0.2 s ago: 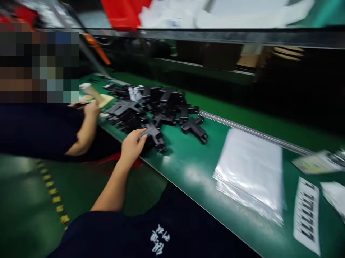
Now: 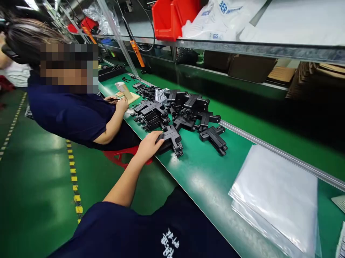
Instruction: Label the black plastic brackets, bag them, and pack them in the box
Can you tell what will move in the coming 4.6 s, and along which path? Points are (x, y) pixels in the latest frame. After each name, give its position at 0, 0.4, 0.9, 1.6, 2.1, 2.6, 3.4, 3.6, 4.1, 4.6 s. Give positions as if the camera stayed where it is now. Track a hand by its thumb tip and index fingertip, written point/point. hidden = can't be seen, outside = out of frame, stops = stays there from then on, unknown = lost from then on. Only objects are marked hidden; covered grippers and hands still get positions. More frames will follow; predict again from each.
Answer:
black plastic bracket: (170, 138) (188, 141) (300, 242) (263, 222) (273, 232) (265, 230) (260, 223) (261, 221) (263, 223) (262, 219)
left hand: (164, 139)/(163, 132) (186, 143)/(185, 136) (296, 238)/(295, 227) (254, 201)/(248, 190) (243, 228)/(251, 196) (238, 218)/(258, 211) (245, 201)/(242, 184) (246, 200)/(242, 184) (254, 200)/(244, 188) (252, 197)/(245, 185)

